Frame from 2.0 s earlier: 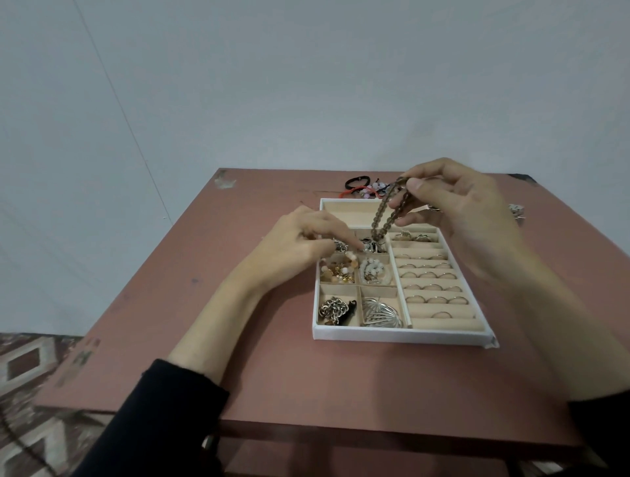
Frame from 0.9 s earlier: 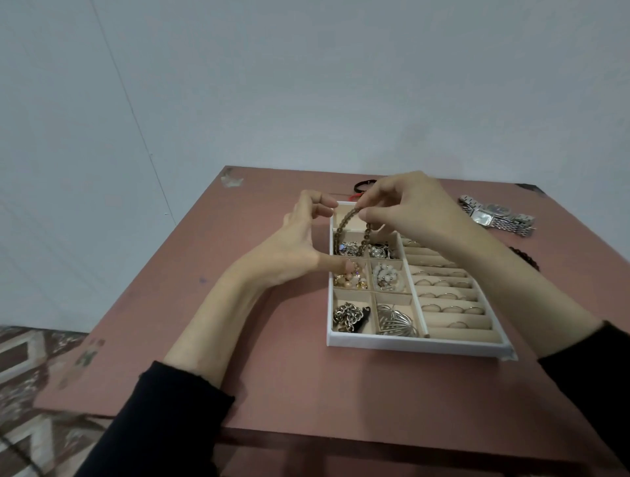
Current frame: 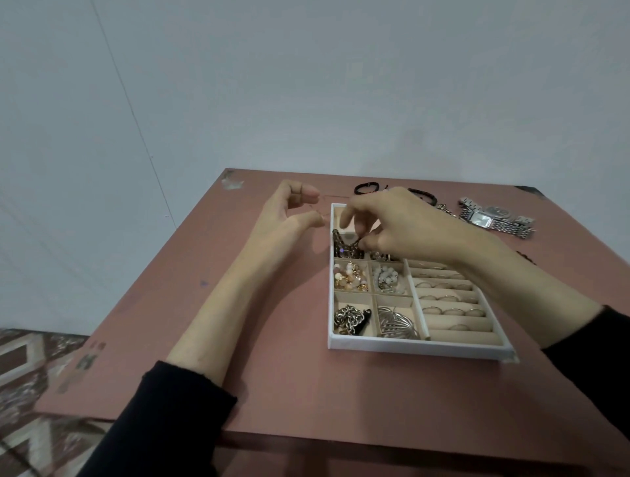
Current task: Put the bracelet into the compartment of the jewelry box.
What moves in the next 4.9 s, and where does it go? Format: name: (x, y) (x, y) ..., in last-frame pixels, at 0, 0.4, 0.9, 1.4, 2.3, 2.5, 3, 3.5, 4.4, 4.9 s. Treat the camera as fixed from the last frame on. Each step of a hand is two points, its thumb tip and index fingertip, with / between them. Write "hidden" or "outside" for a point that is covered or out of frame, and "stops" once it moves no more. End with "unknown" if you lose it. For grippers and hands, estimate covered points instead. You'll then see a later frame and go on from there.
black bead bracelet with gold charm: (526, 258) (526, 258) (526, 258) (526, 256) (527, 253) (535, 226) (486, 193) (480, 193) (436, 201) (411, 273)
thin black cord bracelet: (366, 188) (366, 188) (366, 188) (366, 188) (366, 188) (367, 188) (369, 188) (365, 162) (365, 226) (358, 224)
left hand: (326, 220)/(323, 197) (325, 220)/(323, 196) (327, 220)/(323, 197) (354, 216)/(361, 198) (458, 207)/(470, 207) (412, 187)/(424, 182) (349, 185)/(366, 184) (353, 162)/(354, 162) (339, 215)/(354, 227) (344, 208)/(362, 193)
right hand: (361, 240)/(337, 230) (357, 238)/(334, 236) (354, 246)/(345, 248) (410, 224)/(393, 223) (528, 227)/(525, 228) (538, 208)/(537, 204) (481, 176)/(486, 167) (479, 173)/(484, 164) (443, 177)/(440, 166) (413, 242)/(404, 236)

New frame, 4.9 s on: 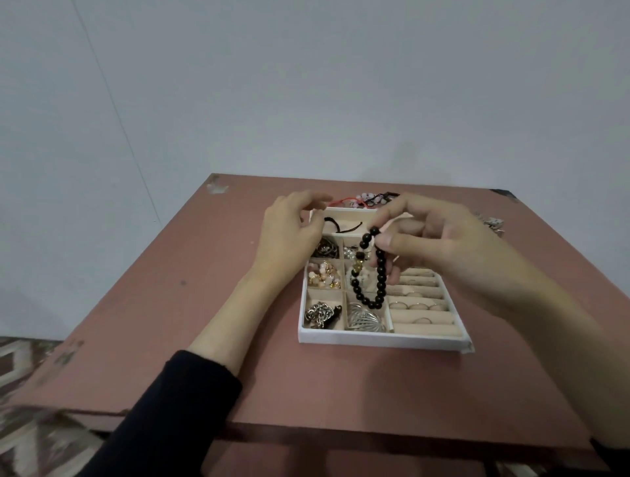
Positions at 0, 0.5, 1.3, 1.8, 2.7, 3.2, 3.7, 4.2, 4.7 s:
black bead bracelet with gold charm: (369, 269) (370, 301) (365, 315) stops
red cord bracelet: (344, 202) (344, 202) (344, 202) (344, 202) (344, 202) (344, 202) (344, 202) (347, 199) (351, 176)
black braided bracelet: (387, 197) (387, 197) (387, 197) (387, 197) (387, 197) (387, 197) (393, 198) (403, 188) (409, 168)
left hand: (319, 210)/(336, 196) (318, 212)/(331, 201) (319, 216)/(333, 206) (318, 216)/(332, 206) (319, 218)/(333, 207) (344, 207)/(358, 202) (340, 187)/(351, 185) (339, 204)/(336, 199) (341, 160)/(343, 165)
right hand: (374, 240)/(367, 234) (376, 277)/(370, 276) (382, 329)/(359, 307) (368, 313)/(335, 310) (369, 306)/(360, 303) (443, 213)/(430, 209) (397, 204)/(395, 201) (408, 183)/(407, 180) (424, 163)/(420, 146)

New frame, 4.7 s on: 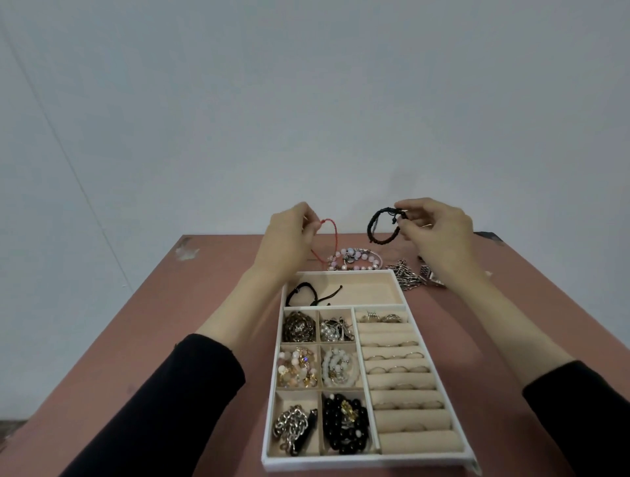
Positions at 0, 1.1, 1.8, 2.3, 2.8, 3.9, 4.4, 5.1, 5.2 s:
red cord bracelet: (324, 241) (319, 285) stops
black braided bracelet: (386, 225) (347, 246) (307, 281) (312, 289) (312, 295) (319, 293) stops
pink bead bracelet: (355, 259) (355, 259) (355, 259) (355, 259) (355, 259) (347, 259) (389, 214) (407, 235) (407, 235)
silver bangle with blue charm: hidden hidden hidden hidden hidden hidden (361, 259) (358, 254) (355, 245)
left hand: (313, 221)/(316, 225) (298, 276)/(298, 275) (272, 260)/(286, 256) (273, 261)/(286, 257) (276, 262)/(292, 254) (279, 262)/(293, 252) (315, 256)/(327, 247) (348, 253)/(349, 251) (349, 239)/(347, 238)
right hand: (401, 221)/(394, 203) (366, 235)/(360, 223) (320, 270)/(315, 266) (321, 280)/(318, 273) (329, 283)/(312, 281) (357, 261)/(360, 263) (403, 193)/(407, 189) (421, 208)/(424, 209) (421, 208)/(424, 209)

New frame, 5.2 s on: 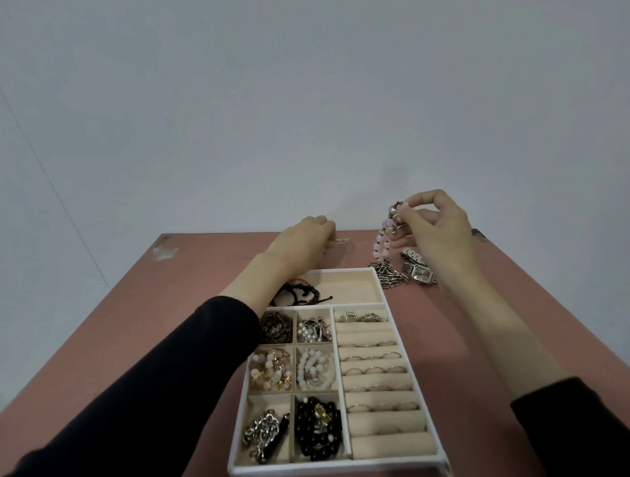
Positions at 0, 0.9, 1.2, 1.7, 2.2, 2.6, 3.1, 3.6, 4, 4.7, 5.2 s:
pink bead bracelet: (387, 232) (338, 244) (334, 250) (334, 250) (331, 252) (330, 253) (330, 253) (329, 254) (301, 266) (275, 294) (276, 295)
silver bangle with blue charm: (337, 243) (304, 271) (299, 281) (296, 286) (293, 285) (300, 286) (308, 287) (309, 286) (303, 286) stops
left hand: (331, 237)/(329, 236) (280, 254)/(285, 263) (274, 262)/(280, 275) (278, 272)/(281, 268) (270, 286)/(287, 262) (283, 268)/(298, 253) (310, 286)/(309, 260) (310, 283)/(312, 260) (251, 257)/(270, 235) (246, 258)/(265, 235) (254, 259)/(270, 236)
right hand: (400, 205)/(404, 206) (355, 217)/(358, 218) (351, 222)/(353, 222) (352, 223)/(354, 223) (348, 223)/(350, 223) (347, 223)/(349, 224) (347, 225)/(348, 225) (345, 225)/(347, 224) (315, 228)/(316, 227) (299, 269)/(306, 271) (295, 275)/(309, 274)

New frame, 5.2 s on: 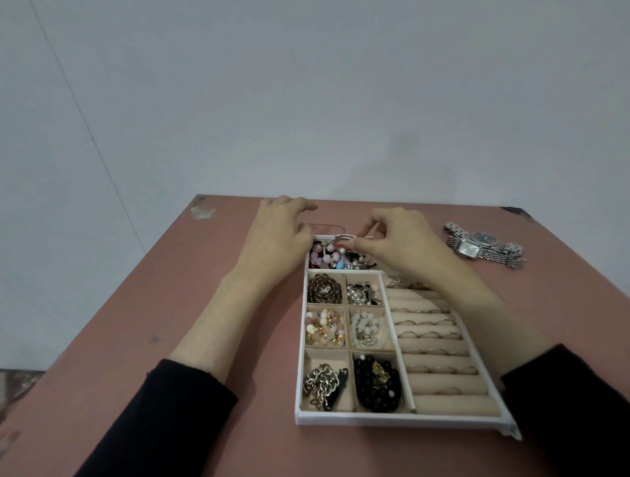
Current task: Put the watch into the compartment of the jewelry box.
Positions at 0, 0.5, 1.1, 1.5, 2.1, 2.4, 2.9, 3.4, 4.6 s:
pink bead bracelet: (333, 255) (354, 253) stops
silver link chain bracelet: hidden (431, 246) (445, 227) (462, 150) (509, 118) (505, 141) (431, 158) (400, 197) (388, 257)
left hand: (300, 221)/(315, 200) (310, 221)/(324, 201) (326, 210)/(341, 188) (447, 223)/(424, 187) (435, 213)/(432, 227) (440, 86)/(449, 95) (430, 31)/(441, 45) (394, 107)/(406, 121) (386, 238)/(388, 239)
right hand: (342, 239)/(356, 239) (432, 255)/(432, 249) (448, 195)/(445, 196) (495, 67)/(502, 65) outside (598, 17)/(603, 17) (432, 171)/(435, 173) (397, 230)/(395, 224) (451, 225)/(448, 220)

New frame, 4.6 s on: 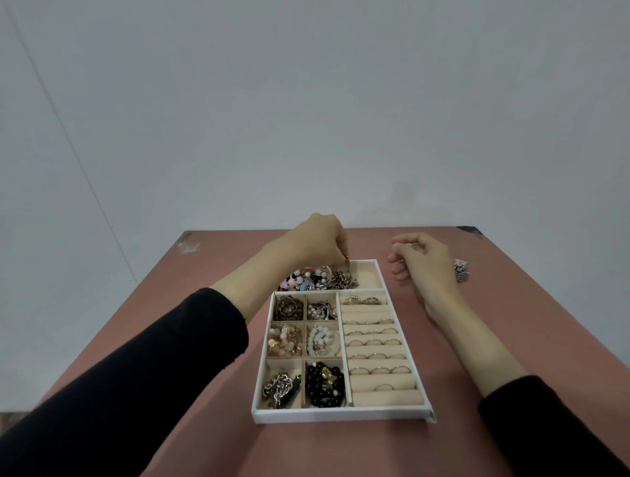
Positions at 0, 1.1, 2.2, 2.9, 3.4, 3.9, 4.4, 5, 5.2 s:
silver watch with rectangular face: (461, 275) (419, 264) (336, 232) (316, 219) (324, 235) (325, 228) (325, 239) (337, 243) (333, 247)
left hand: (342, 261)/(345, 262) (334, 258)/(355, 254) (314, 218)/(316, 201) (305, 212)/(299, 193) (333, 224)/(327, 207) (333, 225)/(321, 193) (321, 218)/(313, 195) (320, 225)/(323, 203) (335, 233)/(338, 213)
right hand: (398, 247)/(394, 243) (414, 270)/(426, 263) (343, 242)/(341, 216) (338, 222)/(338, 228) (341, 221)/(331, 231) (331, 227)/(330, 228) (333, 224)/(330, 227) (342, 223)/(340, 226) (340, 225)/(334, 231)

